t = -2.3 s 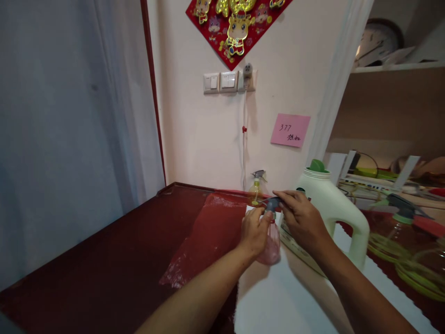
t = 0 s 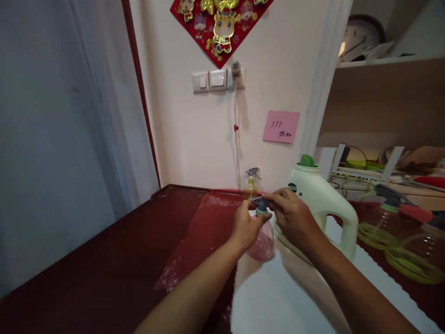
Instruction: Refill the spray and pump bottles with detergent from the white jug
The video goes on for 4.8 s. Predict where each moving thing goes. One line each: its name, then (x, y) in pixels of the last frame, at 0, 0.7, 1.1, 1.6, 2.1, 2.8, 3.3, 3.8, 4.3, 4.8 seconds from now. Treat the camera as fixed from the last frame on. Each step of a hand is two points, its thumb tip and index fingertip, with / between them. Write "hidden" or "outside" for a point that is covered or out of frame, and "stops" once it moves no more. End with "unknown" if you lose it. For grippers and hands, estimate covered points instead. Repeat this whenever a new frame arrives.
left hand: (268, 213)/(260, 207) (267, 214)/(259, 208) (264, 211)/(267, 209) (264, 213)/(267, 211) (267, 214)/(264, 208) (269, 216)/(263, 208) (267, 215)/(264, 209) (271, 220)/(269, 211) stops
right hand: (272, 203)/(259, 198) (272, 203)/(259, 197) (272, 202)/(261, 197) (273, 203)/(261, 196) (272, 203)/(262, 196) (272, 203)/(260, 197) (271, 202)/(260, 196) (285, 211)/(282, 205) (259, 249)/(263, 212) (251, 245)/(257, 211)

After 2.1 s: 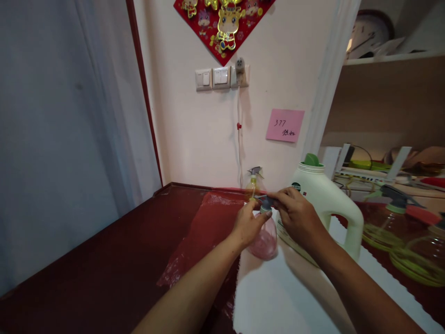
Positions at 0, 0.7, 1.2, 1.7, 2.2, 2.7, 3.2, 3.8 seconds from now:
pink spray bottle: (266, 238) (265, 239) (265, 238) (263, 237) (263, 233) (271, 231) (411, 313) outside
right hand: (276, 201)/(265, 195) (275, 202)/(264, 196) (274, 201)/(263, 195) (289, 210)/(286, 204) (262, 247)/(266, 211) (253, 244)/(260, 210) (394, 320)/(386, 260) outside

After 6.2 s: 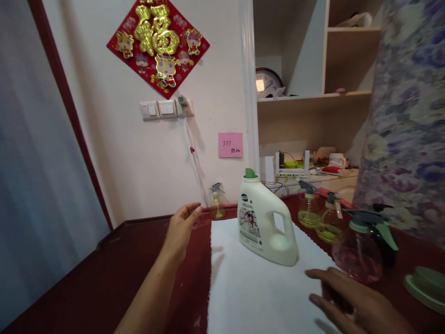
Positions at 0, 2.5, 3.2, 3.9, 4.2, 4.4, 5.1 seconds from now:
small yellow bottle: (217, 208) (209, 215) (244, 258) (246, 269) stops
grey spray head with tube: (216, 188) (201, 187) (226, 213) (217, 223) (187, 203) (176, 199) (188, 252)
left hand: (204, 206)/(201, 205) (215, 214)/(207, 207) (255, 264)/(241, 237) (227, 229)/(223, 225) (195, 207)/(193, 208) (185, 203)/(182, 205) (183, 257)/(182, 263)
right hand: (316, 297)/(305, 279) (242, 308)/(233, 280) (250, 293)/(250, 242) (253, 297)/(247, 244) (253, 297)/(247, 245) stops

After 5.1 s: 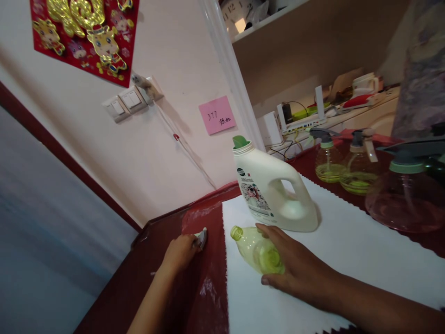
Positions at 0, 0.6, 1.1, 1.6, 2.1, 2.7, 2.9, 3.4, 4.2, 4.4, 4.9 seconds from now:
small yellow bottle: (258, 249) (257, 246) (255, 245) (243, 238) (243, 239) (242, 238) (242, 239) (243, 239) (243, 238) (242, 239) (233, 235)
white detergent jug: (270, 189) (270, 189) (270, 189) (270, 189) (270, 189) (270, 194) (271, 194) (271, 193) (262, 193) (265, 190) (269, 185)
left hand: (197, 245)/(198, 250) (234, 245)/(230, 217) (261, 257)/(247, 221) (250, 245)/(234, 218) (251, 248)/(234, 219) (251, 248)/(234, 218) (252, 249)/(235, 219) (252, 251)/(235, 219) (252, 252)/(234, 220) (253, 253)/(234, 220) (243, 244)/(225, 218)
right hand: (268, 278)/(256, 226) (264, 277)/(256, 224) (261, 268)/(256, 222) (269, 249)/(258, 231) (287, 204)/(300, 176) (292, 198)/(295, 187) (291, 197)/(294, 188) (290, 197)/(293, 189) (262, 175)/(279, 179) (256, 173)/(274, 169) (267, 197)/(284, 167)

